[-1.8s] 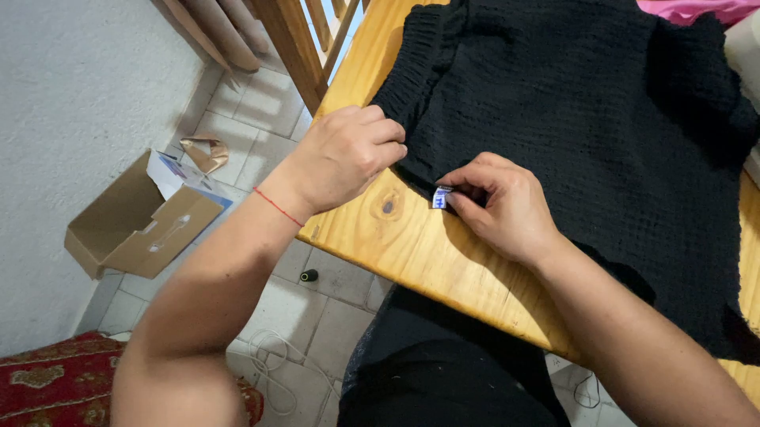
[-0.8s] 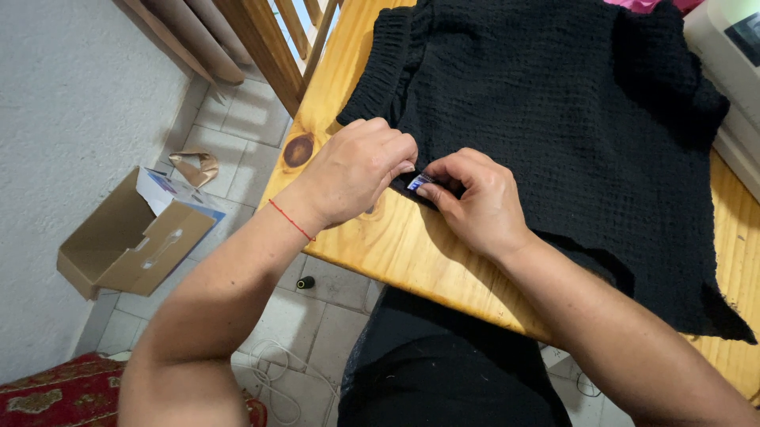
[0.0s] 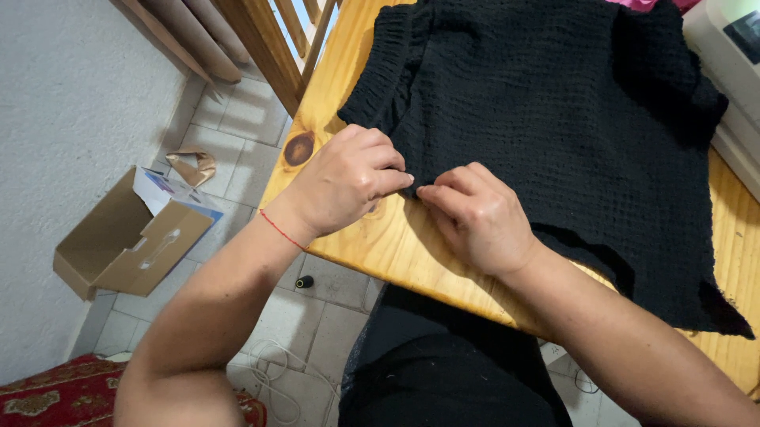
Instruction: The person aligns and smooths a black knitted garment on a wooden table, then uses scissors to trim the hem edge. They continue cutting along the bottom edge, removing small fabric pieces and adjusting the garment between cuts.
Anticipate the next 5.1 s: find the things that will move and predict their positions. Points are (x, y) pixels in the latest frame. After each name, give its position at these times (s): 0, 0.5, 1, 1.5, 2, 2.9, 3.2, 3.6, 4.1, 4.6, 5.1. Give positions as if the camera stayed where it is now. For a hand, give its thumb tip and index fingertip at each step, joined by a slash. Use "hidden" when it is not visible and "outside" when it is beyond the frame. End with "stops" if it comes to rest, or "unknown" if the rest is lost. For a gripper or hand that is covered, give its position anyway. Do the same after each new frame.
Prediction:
left hand: (401, 180)/(399, 186) (403, 181)/(401, 184) (404, 254)/(429, 190) (402, 243)/(440, 201) (419, 201)/(428, 192) (473, 255)/(491, 221) (473, 257)/(494, 224) (501, 271)/(531, 223) (487, 313)/(580, 234) (494, 312)/(582, 248) (514, 324)/(630, 253)
right hand: (433, 200)/(426, 197) (431, 200)/(423, 194) (489, 207)/(472, 197) (502, 220)/(492, 214) (501, 225)/(488, 217) (563, 249)/(545, 240) (568, 254)/(549, 245) (562, 256)/(546, 246) (604, 260)/(593, 250) (624, 272)/(612, 261) (630, 273)/(625, 272)

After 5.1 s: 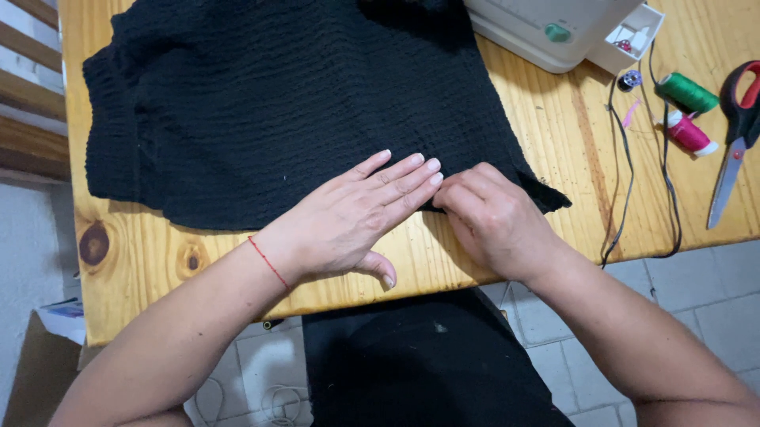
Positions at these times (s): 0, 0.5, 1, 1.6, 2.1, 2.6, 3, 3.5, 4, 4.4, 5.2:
black knitted garment: (297, 100) (299, 100) (303, 102) (302, 102) (303, 103) (301, 104) (303, 103) (305, 98) (298, 91) (298, 100) (303, 123)
left hand: (387, 293)/(436, 181) (396, 292)/(441, 187) (393, 294)/(457, 196) (417, 272)/(453, 193) (417, 272)/(455, 187) (413, 267)/(454, 199) (420, 269)/(453, 206) (413, 272)/(452, 207) (410, 229)/(463, 190) (409, 272)/(468, 197) (380, 326)/(463, 228)
right hand: (445, 200)/(438, 202) (497, 226)/(493, 198) (519, 220)/(496, 214) (519, 228)/(481, 204) (512, 216)/(494, 212) (495, 227)/(487, 222) (483, 230)/(473, 220) (483, 235)/(484, 226) (473, 181)/(455, 139) (510, 181)/(498, 135) (463, 283)/(464, 227)

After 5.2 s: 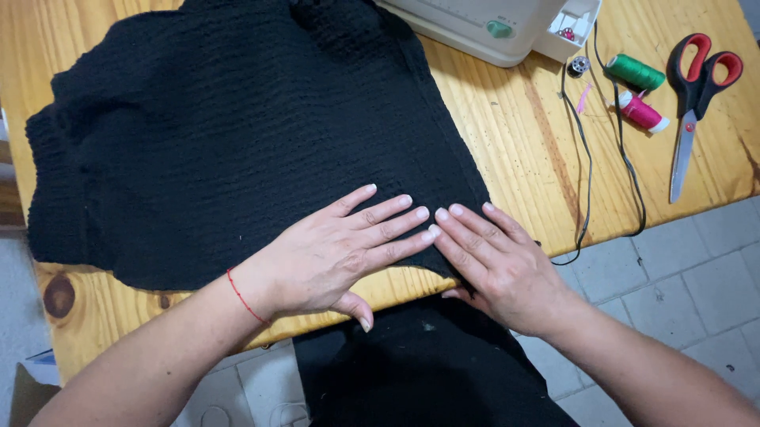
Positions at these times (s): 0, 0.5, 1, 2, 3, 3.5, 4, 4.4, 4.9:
black knitted garment: (259, 148) (257, 151) (252, 159) (242, 147) (239, 139) stops
left hand: (363, 341)/(430, 235) (401, 292)/(427, 242) (413, 267)/(405, 267) (398, 192)/(405, 202) (398, 187)/(402, 176) (400, 195)/(400, 182) (401, 197)/(400, 183) (401, 197)/(406, 174) (416, 205)/(409, 180)
right hand: (441, 287)/(433, 232) (459, 266)/(439, 245) (450, 281)/(440, 245) (502, 195)/(457, 113) (462, 232)/(455, 125) (438, 193)/(417, 154) (445, 188)/(463, 171) (449, 184)/(474, 135) (439, 195)/(467, 112)

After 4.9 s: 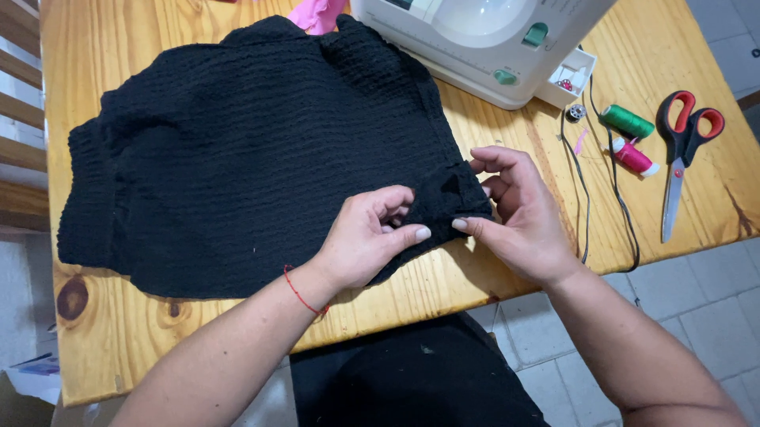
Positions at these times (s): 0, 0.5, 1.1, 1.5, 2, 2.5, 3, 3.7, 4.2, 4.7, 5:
black knitted garment: (268, 163) (267, 164) (268, 165) (269, 164) (268, 164) (268, 164) (267, 169) (279, 188) stops
left hand: (427, 233)/(421, 209) (436, 234)/(440, 196) (427, 233)/(426, 216) (424, 234)/(425, 209) (425, 234)/(428, 206) (420, 234)/(428, 209) (426, 246)/(435, 224) (442, 289)/(434, 287) (443, 291)/(437, 286) (437, 285)/(435, 274) (415, 282)/(424, 272)
right hand: (450, 225)/(479, 151) (454, 238)/(471, 148) (462, 217)/(476, 149) (468, 208)/(474, 151) (464, 210)/(472, 153) (465, 213)/(476, 160) (472, 241)/(486, 173) (475, 321)/(462, 268) (446, 306)/(447, 278) (447, 288)/(443, 275) (457, 279)/(447, 271)

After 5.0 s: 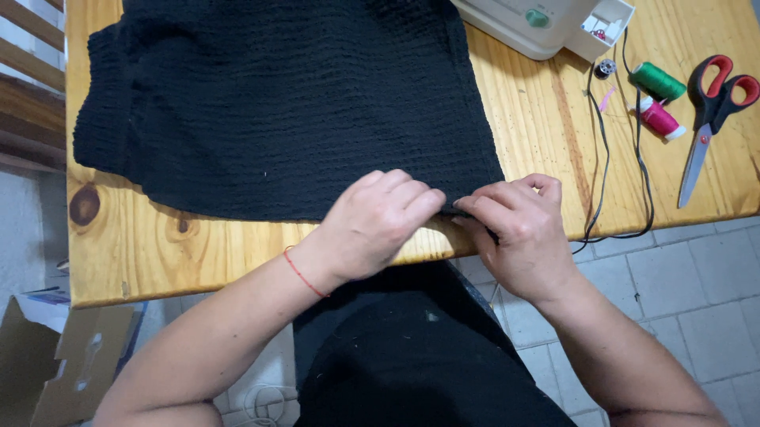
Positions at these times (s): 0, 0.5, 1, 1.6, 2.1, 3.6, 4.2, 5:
black knitted garment: (294, 102) (310, 95) (325, 79) (339, 69) (342, 72) (287, 129) (278, 105) (269, 114)
left hand: (424, 213)/(434, 204) (218, 181)/(244, 164) (144, 188)/(155, 183) (165, 173)/(129, 158) (163, 175)/(156, 174) outside (410, 105)/(415, 105) (427, 113)/(420, 116)
right hand: (467, 216)/(458, 207) (476, 201)/(468, 194) (490, 173)/(481, 161) (513, 132)/(509, 123) (510, 129)/(507, 120) (452, 181)/(450, 180) (449, 176)/(458, 172) (455, 149)/(464, 153)

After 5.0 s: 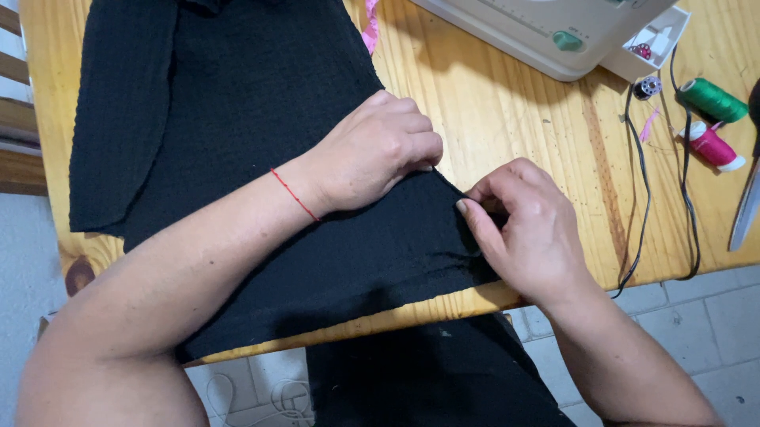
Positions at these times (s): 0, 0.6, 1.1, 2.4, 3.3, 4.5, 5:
red and black scissors: (754, 166) (754, 166) (754, 166) outside outside (548, 398) (537, 397)
left hand: (434, 162)/(426, 164) (423, 282)/(467, 199) (426, 353)/(499, 231) (449, 343)/(475, 227) (449, 332)/(462, 234) (459, 261)/(454, 261) (452, 242)/(458, 244)
right hand: (466, 202)/(477, 206) (527, 206)/(527, 195) outside (749, 360)/(738, 360) (590, 405)/(511, 386) outside outside/(513, 419)

